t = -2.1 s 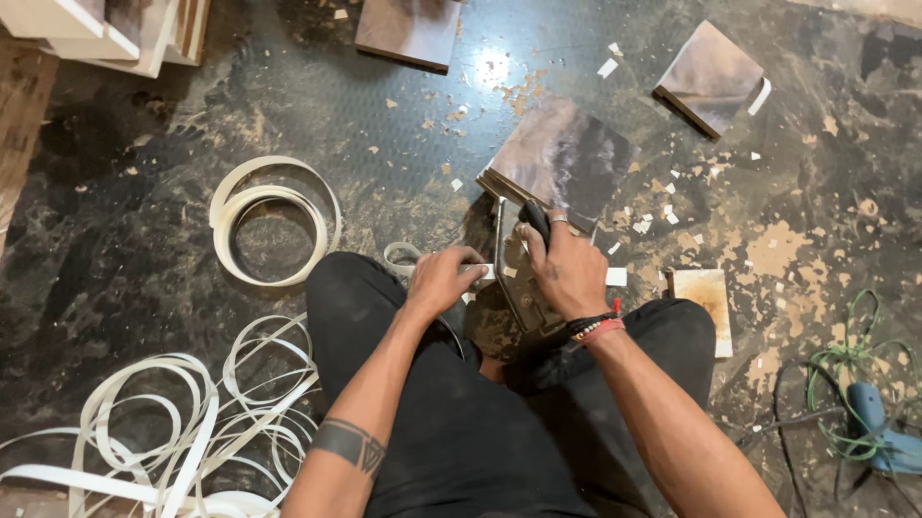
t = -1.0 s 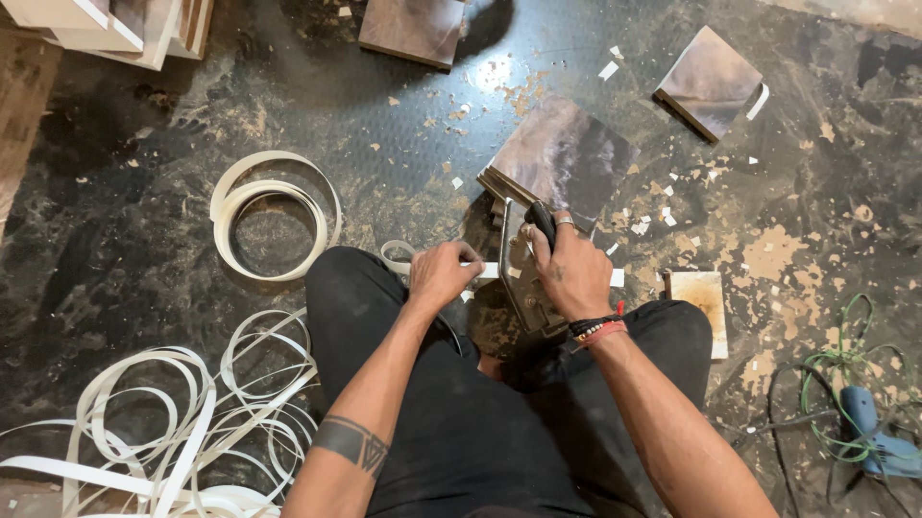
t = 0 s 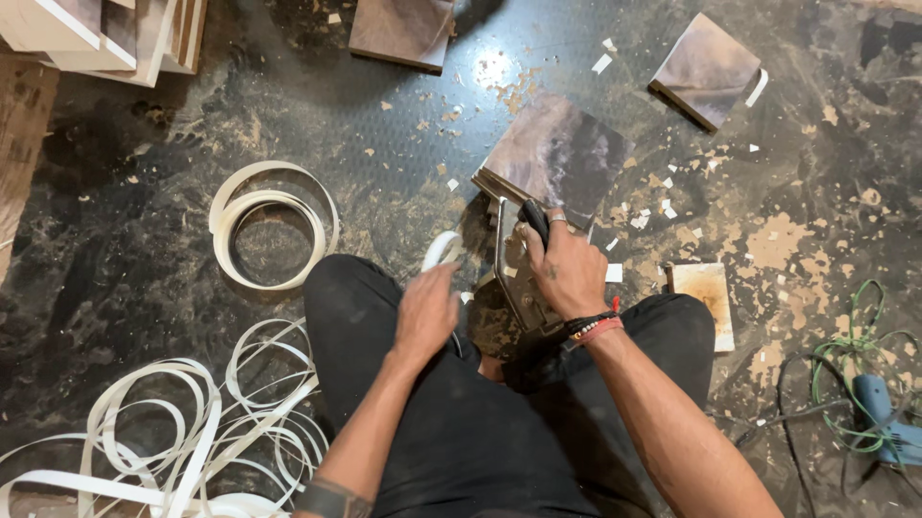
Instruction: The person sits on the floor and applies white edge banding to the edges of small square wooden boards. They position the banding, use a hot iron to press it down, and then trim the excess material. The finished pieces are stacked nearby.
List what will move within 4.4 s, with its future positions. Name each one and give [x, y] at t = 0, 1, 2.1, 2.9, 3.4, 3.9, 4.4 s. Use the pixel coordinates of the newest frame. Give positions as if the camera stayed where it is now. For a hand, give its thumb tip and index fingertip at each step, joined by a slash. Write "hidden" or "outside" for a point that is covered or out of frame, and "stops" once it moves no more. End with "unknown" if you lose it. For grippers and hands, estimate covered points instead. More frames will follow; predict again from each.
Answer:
old metal iron with black handle: [529, 263] [635, 254] [719, 303] stops
square marble-patterned board: [611, 275] [549, 278] [541, 283] [528, 282] [527, 289] [553, 284] [541, 288]
white edge banding strip: [439, 248] [475, 249] [465, 246] stops
left hand: [456, 293]/[455, 261] [491, 279]/[490, 274] [489, 287]/[492, 264] [493, 278]/[487, 263] [485, 290]/[484, 277] [514, 292]/[519, 257] [519, 305]/[510, 257]
right hand: [527, 228]/[549, 215] [642, 237]/[652, 219] [580, 291]/[578, 266] [560, 266]/[565, 261] [534, 248]/[550, 263] [614, 249]/[597, 243] [576, 296]/[579, 260]

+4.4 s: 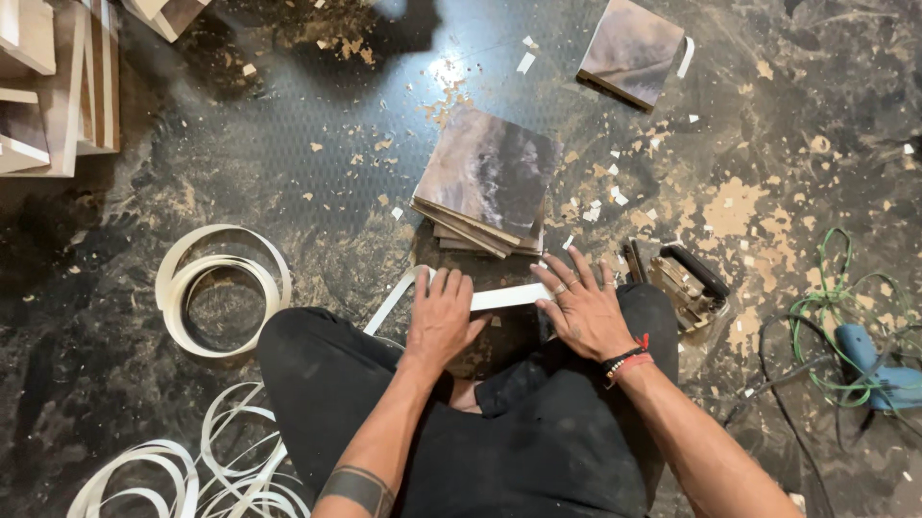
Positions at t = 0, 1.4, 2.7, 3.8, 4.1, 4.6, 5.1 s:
left hand: [488, 320]/[468, 274] [462, 290]/[437, 261] [491, 312]/[477, 256] [478, 319]/[465, 270] [477, 320]/[467, 274] [436, 310]/[438, 308] [446, 322]/[452, 317]
right hand: [540, 301]/[537, 264] [575, 268]/[563, 277] [565, 282]/[567, 284] [565, 276]/[570, 280] [563, 286]/[565, 295] [557, 297]/[548, 300] [569, 298]/[552, 310]

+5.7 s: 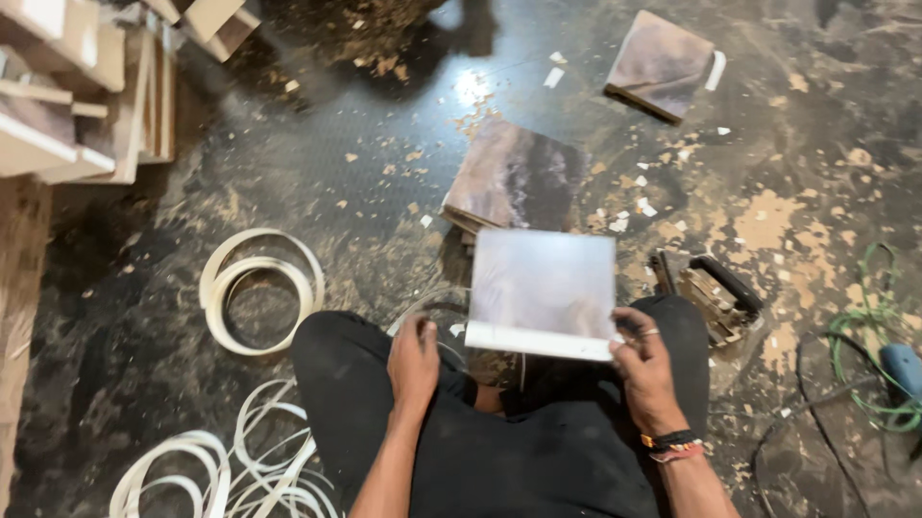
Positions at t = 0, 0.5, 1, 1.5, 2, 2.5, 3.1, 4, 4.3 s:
square marble-patterned board: [542, 292] [451, 87] [386, 116] [386, 116] [386, 116] [386, 116] [386, 116] hidden hidden
square marble-patterned board: [516, 178] [516, 178] [515, 184] [518, 186] [529, 226] [529, 224] [533, 266] [503, 281] [534, 294]
white edge banding strip: [425, 302] [469, 275] [452, 269] [453, 263] [448, 264] [437, 263] [421, 284] [490, 261] [532, 285]
left hand: [435, 329]/[430, 319] [532, 362]/[560, 338] [549, 351]/[566, 330] [541, 327]/[558, 305] [490, 341]/[490, 338] [474, 369]/[490, 349] [417, 283]/[419, 283] [487, 266]/[480, 258] [520, 297]/[517, 288]
right hand: [613, 342]/[617, 313] [496, 180]/[509, 142] [523, 257]/[519, 215] [538, 233]/[553, 202] [553, 285]/[565, 266] [567, 219]/[596, 192] [556, 274]/[559, 252] [523, 306]/[517, 281] [544, 309]/[541, 283]

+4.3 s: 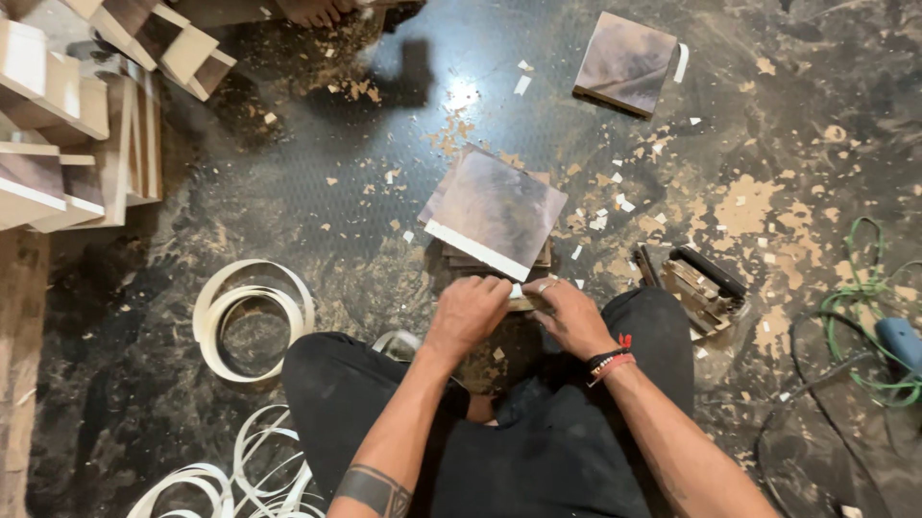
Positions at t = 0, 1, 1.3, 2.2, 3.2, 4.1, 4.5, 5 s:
square marble-patterned board: [516, 299] [479, 304] [488, 299] [500, 299] [500, 304] [501, 307] [503, 307] [510, 307]
white edge banding strip: [513, 291] [458, 298] [477, 297] [483, 296] [481, 304] [480, 309] [478, 307] [448, 313]
left hand: [505, 303]/[501, 295] [422, 310]/[425, 290] [454, 310]/[456, 287] [450, 309]/[449, 291] [448, 318]/[444, 298] [450, 323]/[444, 313] [484, 315]/[470, 284] [521, 315]/[523, 301]
right hand: [531, 313]/[525, 287] [517, 304]/[518, 284] [545, 298]/[545, 277] [560, 298]/[556, 278] [566, 301]/[561, 282] stops

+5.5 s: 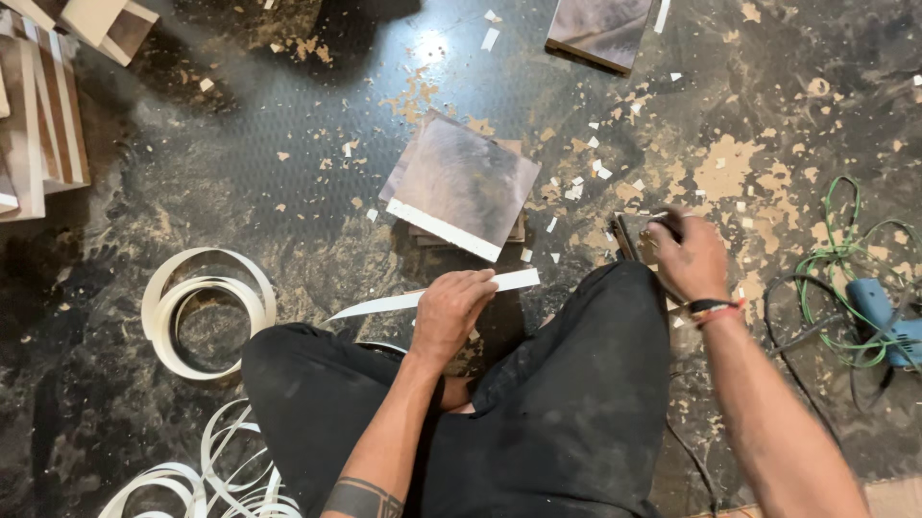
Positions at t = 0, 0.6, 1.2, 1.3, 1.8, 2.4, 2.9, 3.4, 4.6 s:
old metal iron with black handle: [657, 252] [679, 251] [550, 274] [546, 270] [503, 274] [440, 286] [435, 286] [435, 286] [449, 287]
square marble-patterned board: [487, 291] [487, 289] [491, 283] [488, 282] [451, 294] [462, 293] stops
white edge banding strip: [418, 299] [416, 297] [415, 289] [415, 288] [443, 288] [417, 292] stops
left hand: [491, 296]/[492, 285] [494, 289]/[491, 279] [498, 282]/[495, 273] [499, 282]/[495, 272] [436, 301]/[437, 292] [427, 298]/[417, 280] [422, 285]/[419, 286] [425, 282]/[421, 283] [429, 307]/[419, 285]
right hand: [650, 222]/[666, 206] [676, 221]/[693, 213] [554, 236]/[568, 212] [545, 237]/[560, 211] [506, 239]/[524, 220] [444, 243]/[467, 225] [442, 243]/[465, 225] [447, 243]/[466, 222] [457, 249]/[478, 228]

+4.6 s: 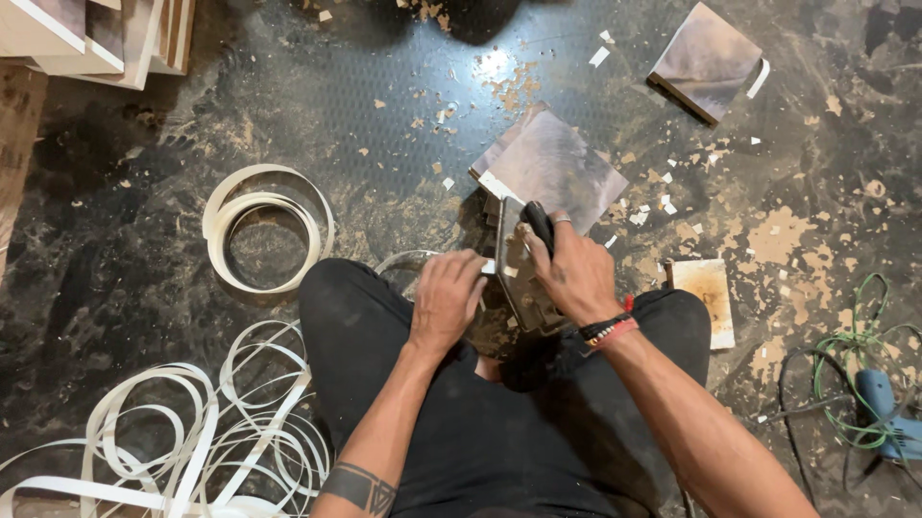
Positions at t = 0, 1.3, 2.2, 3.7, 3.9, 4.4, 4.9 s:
old metal iron with black handle: [529, 265] [705, 304] [720, 307] stops
white edge banding strip: [484, 266] [482, 268] [494, 269] [417, 250] stops
left hand: [481, 284]/[481, 260] [464, 281]/[478, 264] [479, 280]/[483, 265] [534, 254]/[521, 235] [574, 301]/[569, 246] [493, 284]/[503, 268] [494, 278]/[514, 250]
right hand: [530, 236]/[552, 222] [709, 293]/[717, 274] [528, 284]/[522, 267] [577, 232]/[560, 260] [584, 231]/[568, 255] [531, 253]/[537, 248] [569, 264]/[577, 234]

